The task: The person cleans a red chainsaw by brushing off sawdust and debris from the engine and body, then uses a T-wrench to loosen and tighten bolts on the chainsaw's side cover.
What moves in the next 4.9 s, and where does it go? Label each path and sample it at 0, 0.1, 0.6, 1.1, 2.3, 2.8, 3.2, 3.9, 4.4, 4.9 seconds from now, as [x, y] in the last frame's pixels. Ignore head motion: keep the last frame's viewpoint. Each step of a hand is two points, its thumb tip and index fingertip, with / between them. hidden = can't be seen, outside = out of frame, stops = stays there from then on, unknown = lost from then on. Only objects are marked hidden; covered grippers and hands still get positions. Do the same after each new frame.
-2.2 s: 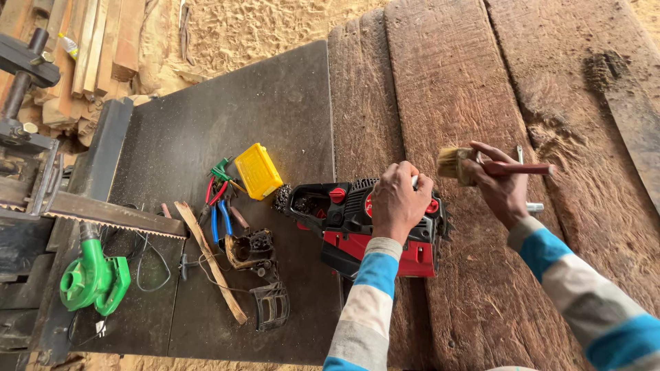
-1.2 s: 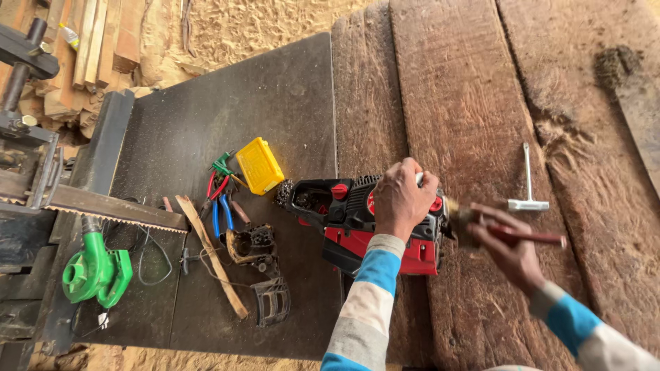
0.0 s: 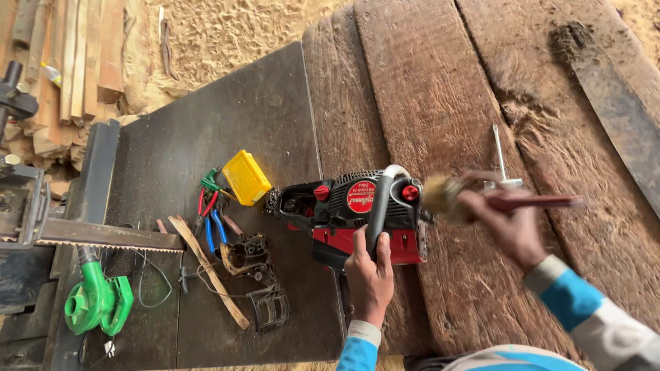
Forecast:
red and black chainsaw: [356, 218] [358, 219] [361, 219] [363, 202] [381, 157] [380, 155] [380, 157] [378, 162] stops
paintbrush with red handle: [485, 201] [467, 226] [480, 183] [494, 183] [557, 158] [499, 172] stops
metal T-wrench: [502, 167] [502, 167] [502, 167] [502, 167] [502, 167] [514, 156] [519, 148] [466, 168] [465, 183] [484, 189]
left hand: [385, 237]/[374, 228] [386, 234]/[376, 227] [390, 229]/[382, 226] [387, 174]/[378, 176] [381, 100]/[374, 97] [378, 104]/[366, 94] [374, 111]/[363, 99] [376, 115]/[363, 100] [376, 124]/[364, 108] [375, 124]/[362, 108]
right hand: [466, 206]/[468, 186] [450, 223]/[450, 204] [453, 186]/[454, 163] [470, 191]/[471, 170] [543, 185]/[539, 178] [511, 184]/[518, 173] [526, 160]/[519, 155] [470, 164]/[460, 167] [471, 175]/[456, 177] [488, 186]/[478, 190]

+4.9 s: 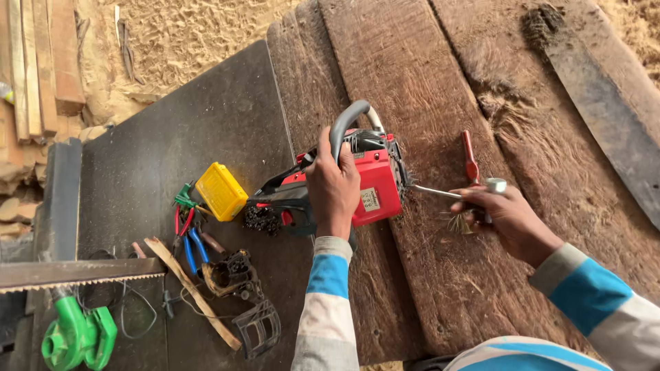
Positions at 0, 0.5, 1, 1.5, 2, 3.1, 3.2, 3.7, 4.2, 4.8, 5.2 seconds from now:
red and black chainsaw: [353, 190] [355, 188] [358, 185] [357, 181] [360, 181] [343, 158] [345, 159] [337, 154] [330, 154] [333, 148] [329, 146]
paintbrush with red handle: [474, 188] [474, 188] [474, 188] [474, 188] [474, 188] [474, 188] [474, 188] [457, 185] [448, 162] [328, 169] [305, 168]
metal T-wrench: [464, 196] [441, 195] [442, 196] [451, 187] [443, 191] [479, 182] [507, 172] [516, 177] stops
left hand: [344, 145]/[328, 127] [347, 141]/[334, 124] [347, 131]/[335, 117] [349, 127]/[335, 114] [353, 124]/[343, 111] [342, 132]/[331, 134] [334, 117]/[320, 122] [317, 98]/[315, 111] [311, 94]/[312, 109] [316, 96]/[315, 106] [309, 87]/[311, 101]
right hand: [468, 193]/[458, 197] [454, 207]/[437, 190] [452, 208]/[435, 192] [457, 202]/[447, 189] [441, 208]/[434, 189] [488, 202]/[480, 180] [504, 207]/[498, 176] [448, 205]/[480, 188] [479, 150]/[482, 154] [351, 176]/[358, 178] [347, 175]/[353, 164]

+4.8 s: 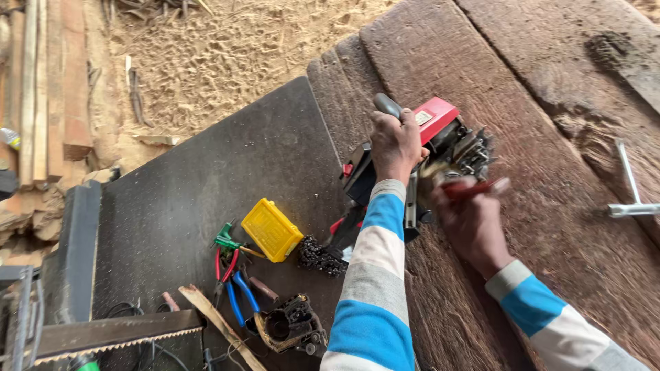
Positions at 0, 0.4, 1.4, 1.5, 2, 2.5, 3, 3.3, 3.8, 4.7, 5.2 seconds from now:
red and black chainsaw: [418, 167] [408, 165] [399, 169] [400, 168] [404, 166] [405, 170] [403, 171] [406, 171] [407, 172] [411, 162] [415, 155]
paintbrush with red handle: [459, 188] [457, 183] [489, 154] [550, 124] [470, 211] [519, 142] [541, 134] [545, 119] [496, 70] [520, 134] [501, 55]
left hand: [404, 107]/[393, 120] [390, 99]/[384, 116] [379, 97]/[384, 121] [378, 100]/[385, 125] [376, 99]/[382, 123] [374, 101]/[380, 124] [373, 103]/[378, 123] [375, 104]/[380, 127] [375, 105]/[376, 126] [374, 99]/[365, 120] [383, 92]/[372, 115]
right hand: [437, 199]/[443, 201] [445, 197]/[450, 183] [490, 157]/[491, 155] [538, 129]/[536, 137] [464, 220]/[462, 218] [507, 151]/[513, 145] [522, 147]/[523, 141] [526, 128]/[529, 128] [484, 85]/[487, 81] [511, 138]/[504, 132] [480, 69]/[491, 64]

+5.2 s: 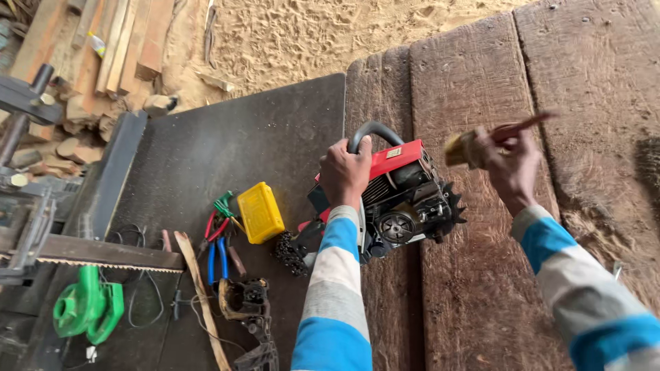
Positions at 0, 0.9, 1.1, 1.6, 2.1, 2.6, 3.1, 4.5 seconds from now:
red and black chainsaw: [384, 204] [376, 212] [375, 217] [367, 211] [375, 213] stops
paintbrush with red handle: [490, 139] [422, 272] [392, 305] [440, 303] [480, 364] stops
metal T-wrench: [617, 272] [617, 272] [617, 272] [603, 297] [590, 320] [422, 318] [407, 293] [418, 284]
left hand: [370, 138]/[359, 153] [366, 147]/[356, 159] [363, 146]/[353, 158] [352, 140]/[348, 154] [358, 140]/[356, 155] stops
right hand: [483, 139]/[498, 137] [422, 276]/[431, 270] [397, 299]/[403, 290] [437, 302]/[455, 298] [583, 345]/[594, 323] [451, 338]/[441, 310] [426, 303]/[422, 276] [436, 286]/[433, 268]

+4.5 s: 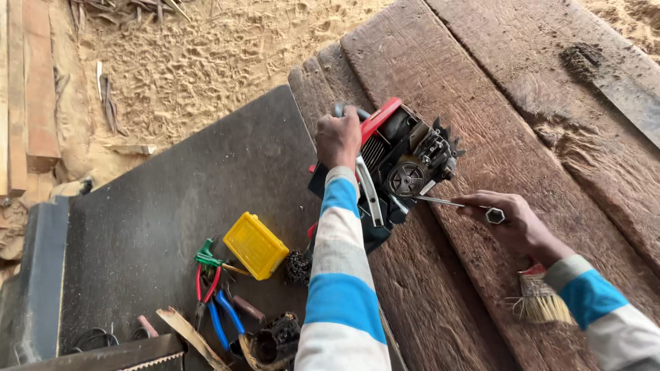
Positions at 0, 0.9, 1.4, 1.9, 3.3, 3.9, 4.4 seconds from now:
red and black chainsaw: [384, 172] [384, 166] [385, 166] [384, 166] [371, 167] [366, 158] [361, 157]
metal T-wrench: [464, 207] [424, 223] [422, 218] [422, 219] [451, 174] [438, 156] [428, 153]
left hand: [349, 104]/[343, 120] [350, 101]/[347, 119] [349, 100]/[348, 119] [348, 101]/[349, 120] [336, 134]/[332, 125] [327, 134]/[324, 127] [328, 136]/[322, 128]
right hand: [469, 212]/[458, 198] [445, 233]/[433, 216] [441, 229]/[433, 214] [443, 231]/[434, 215] [452, 190]/[447, 177] [440, 185]/[438, 173] [432, 189]/[427, 175]

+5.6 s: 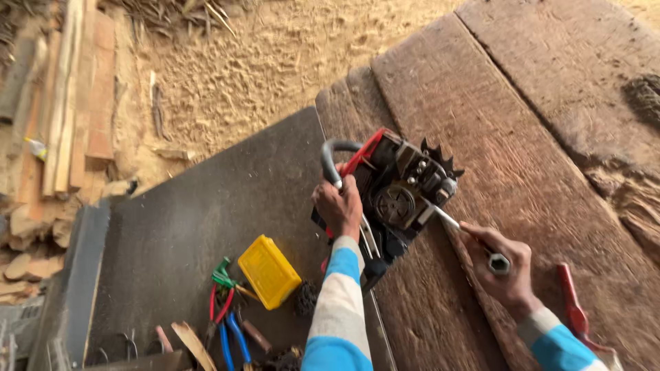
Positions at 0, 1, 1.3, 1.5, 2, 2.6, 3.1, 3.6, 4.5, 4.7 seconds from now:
metal T-wrench: [466, 232] [466, 233] [463, 242] [469, 239] [471, 235] [465, 236] [470, 245] [466, 249] [468, 244] [460, 242]

